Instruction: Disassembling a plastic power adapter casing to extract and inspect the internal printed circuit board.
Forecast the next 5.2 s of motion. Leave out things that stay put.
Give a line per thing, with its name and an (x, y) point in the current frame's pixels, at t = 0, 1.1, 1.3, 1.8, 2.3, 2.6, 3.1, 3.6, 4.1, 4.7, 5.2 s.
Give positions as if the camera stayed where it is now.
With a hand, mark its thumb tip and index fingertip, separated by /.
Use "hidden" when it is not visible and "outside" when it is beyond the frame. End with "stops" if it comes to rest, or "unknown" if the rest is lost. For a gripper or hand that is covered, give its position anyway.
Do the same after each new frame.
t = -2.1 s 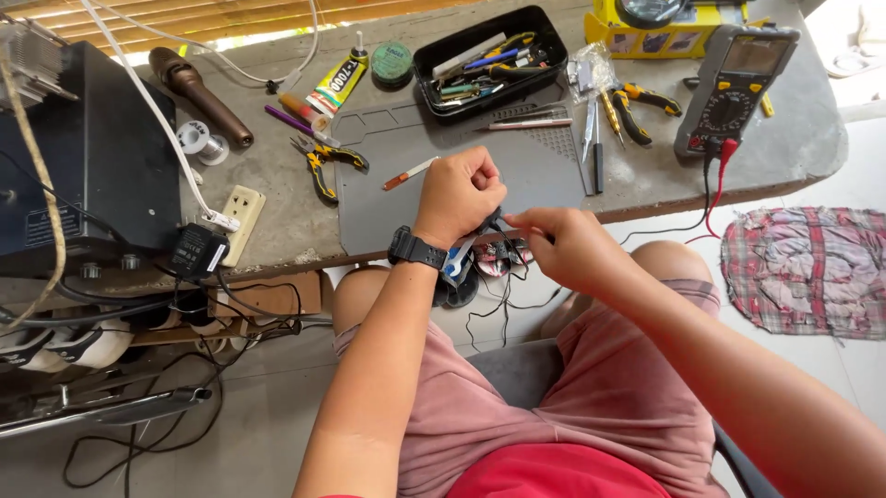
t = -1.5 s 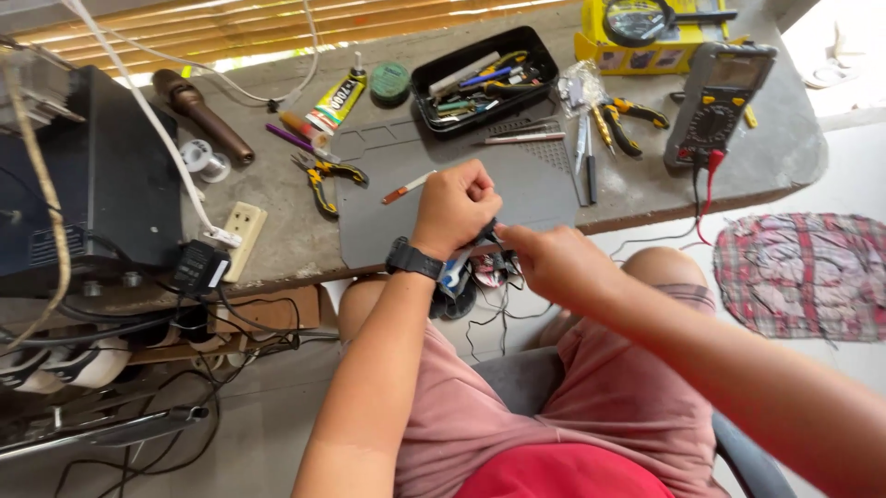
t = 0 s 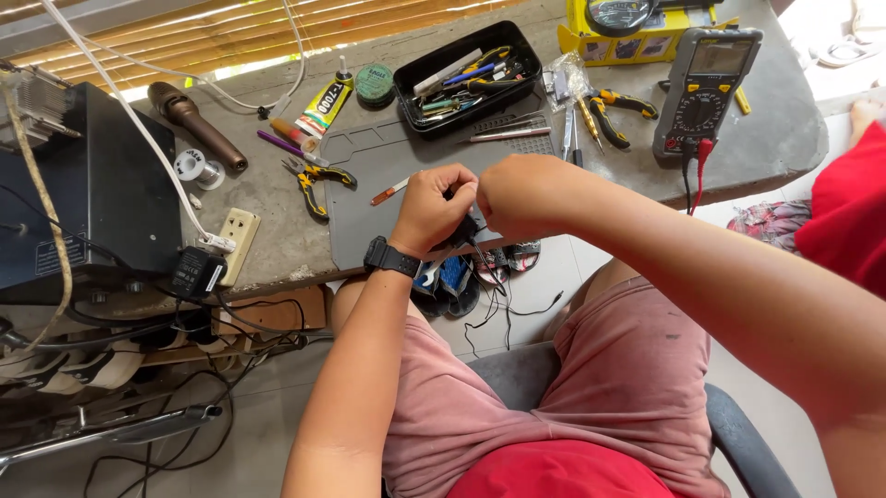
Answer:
black power adapter with cord: (464, 225) (458, 230) (444, 241) (447, 239) (455, 216) (458, 214) (457, 214) (462, 215) (455, 215) stops
black-handled flat screwdriver: hidden hidden hidden hidden (514, 234) (492, 238) (483, 238) hidden hidden (453, 234) (457, 235)
small silver wrench: hidden (432, 271) (425, 273) hidden hidden hidden hidden (389, 225) stops
left hand: (474, 188)/(478, 194) (468, 161)/(479, 196) (454, 166)/(462, 203) (471, 170)/(489, 181) (474, 191)/(457, 186) (482, 186)/(472, 185) (483, 185)/(474, 185) (486, 191)/(472, 196) (475, 191)/(466, 196) (465, 181)/(459, 188) (462, 181)/(456, 187)
right hand: (492, 217)/(494, 223) (491, 219)/(499, 237) (473, 213)/(478, 225) (480, 235)/(485, 223) (531, 243)/(514, 234) (502, 244)/(488, 233) (491, 244)/(479, 233) (494, 242)/(482, 248) (491, 251)/(462, 232) (475, 253)/(452, 232) (475, 253)/(459, 232)

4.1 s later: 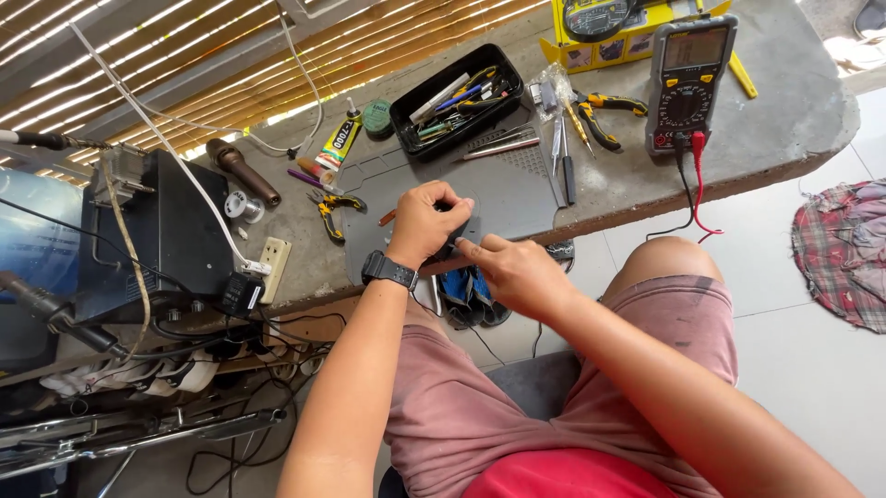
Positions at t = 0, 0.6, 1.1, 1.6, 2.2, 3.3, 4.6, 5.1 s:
black power adapter with cord: (451, 228) (448, 230) (451, 230) (452, 242) (441, 230) (434, 227) (428, 224) (425, 224)
left hand: (468, 205)/(461, 209) (462, 195)/(457, 202) (460, 195)/(456, 202) (463, 196)/(457, 207) (440, 262)/(455, 190) (445, 262)/(450, 200) (446, 258)/(441, 192) (448, 258)/(438, 193)
right hand: (485, 260)/(456, 243) (471, 262)/(447, 244) (471, 262)/(454, 244) (472, 271)/(462, 251) (469, 263)/(455, 244) (479, 249)/(453, 239) (467, 249)/(450, 233) (472, 240)/(438, 225)

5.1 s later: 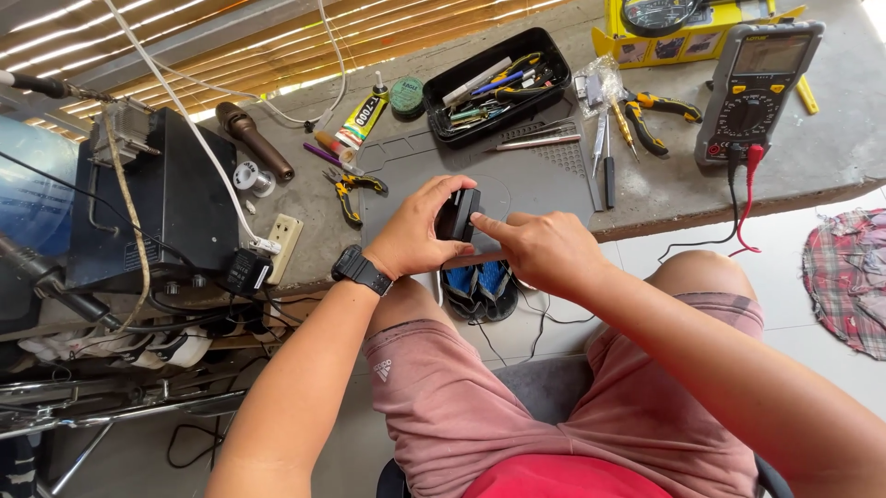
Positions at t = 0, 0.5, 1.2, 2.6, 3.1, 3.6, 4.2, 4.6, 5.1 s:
right hand: (509, 236)/(473, 217) (510, 232)/(479, 229) (489, 235)/(469, 212) (505, 214)/(502, 221) (468, 198)/(479, 210) (499, 229)/(479, 209) (487, 230)/(472, 202) (498, 216)/(476, 202) (494, 185)/(500, 204)

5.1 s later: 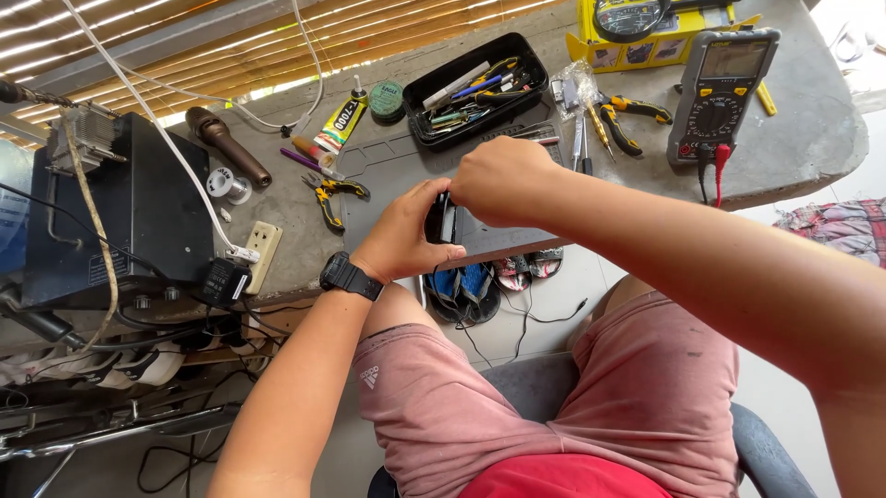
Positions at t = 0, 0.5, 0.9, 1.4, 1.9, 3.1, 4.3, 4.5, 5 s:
black power adapter with cord: (440, 219) (441, 219) (443, 218) (453, 209) (469, 195) (435, 180) (430, 178) (429, 180) (447, 190)
black-handled flat screwdriver: hidden hidden hidden (482, 190) (508, 186) hidden (455, 187) (453, 190) (492, 201)
left hand: (466, 254)/(458, 184) (468, 255)/(458, 189) (462, 256)/(458, 189) (477, 251)/(469, 165) (347, 175)/(342, 152) (479, 205)/(412, 140) (456, 176)/(392, 148) (454, 180)/(396, 148) (455, 210)/(431, 148)
right hand: (479, 185)/(486, 203) (478, 192)/(484, 202) (475, 201)/(470, 198) (501, 184)/(497, 195) (523, 185)/(508, 187) (458, 194)/(428, 155) (472, 209)/(448, 194) (473, 212)/(449, 197) (491, 201)/(482, 194)

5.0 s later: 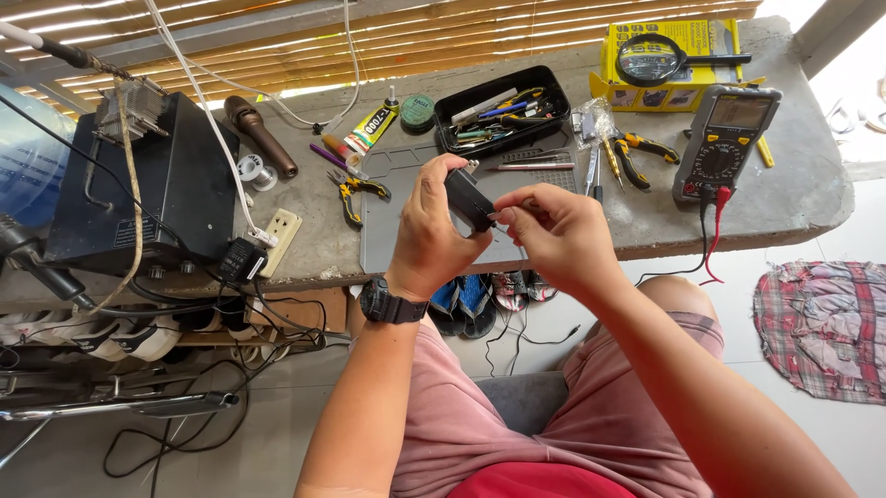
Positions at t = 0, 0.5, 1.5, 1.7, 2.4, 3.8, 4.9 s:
black power adapter with cord: (469, 199) (479, 225) (431, 172) (436, 175) (440, 177) (454, 178) (485, 203)
black-handled flat screwdriver: (509, 214) (508, 220) (492, 218) (495, 218) (489, 218) hidden hidden
left hand: (473, 219)/(461, 159) (486, 250)/(485, 182) (464, 198)/(427, 142) (448, 185)/(437, 149) (464, 183)/(442, 151) (499, 209)/(446, 145) (527, 233)/(480, 163)
right hand: (509, 214)/(501, 207) (502, 221)/(499, 217) (535, 217)/(538, 199) (513, 208)/(501, 194) (496, 220)/(487, 212) (539, 213)/(529, 196) (540, 233)/(532, 234)

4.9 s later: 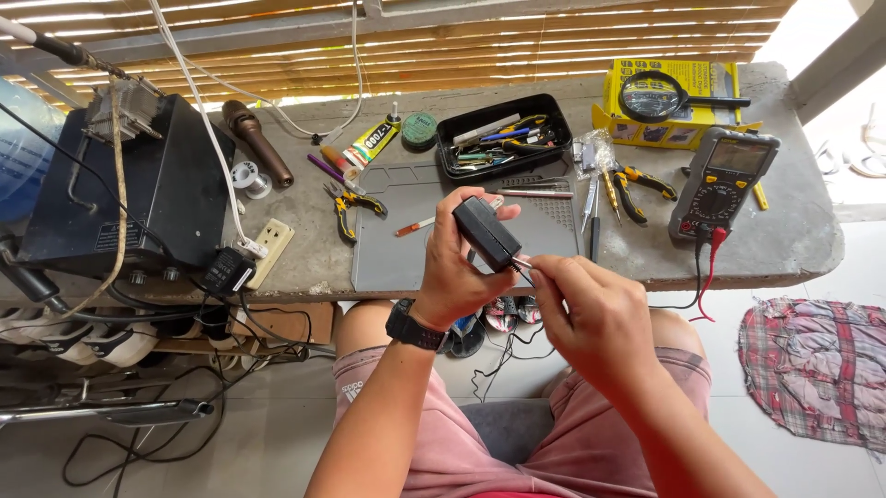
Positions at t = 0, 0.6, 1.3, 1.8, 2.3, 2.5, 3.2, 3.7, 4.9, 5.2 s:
black power adapter with cord: (486, 232) (481, 235) (476, 227) (468, 228) (459, 235) (432, 216) (443, 217) (453, 235) (423, 223) (407, 229)
black-handled flat screwdriver: hidden hidden hidden hidden hidden hidden (487, 258) (479, 261) (491, 268) (491, 232)
small silver wrench: (523, 263) (518, 261) (516, 250) (527, 250) (520, 226) (531, 233) stops
left hand: (526, 265)/(483, 193) (514, 268)/(476, 199) (512, 255)/(468, 191) (504, 253)/(453, 188) (501, 262)/(449, 196) (480, 234)/(426, 183) (434, 209)/(445, 196) (470, 238)/(455, 219) (447, 226)/(422, 202) (440, 238)/(404, 205)
right hand: (541, 269)/(532, 269) (548, 254)/(524, 267) (530, 253)/(515, 254) (547, 253)/(528, 257) (520, 233)/(524, 226) (479, 251)/(476, 231) (501, 274)/(484, 247) (497, 289)/(475, 264) (507, 284)/(488, 280) (501, 246)/(498, 232)

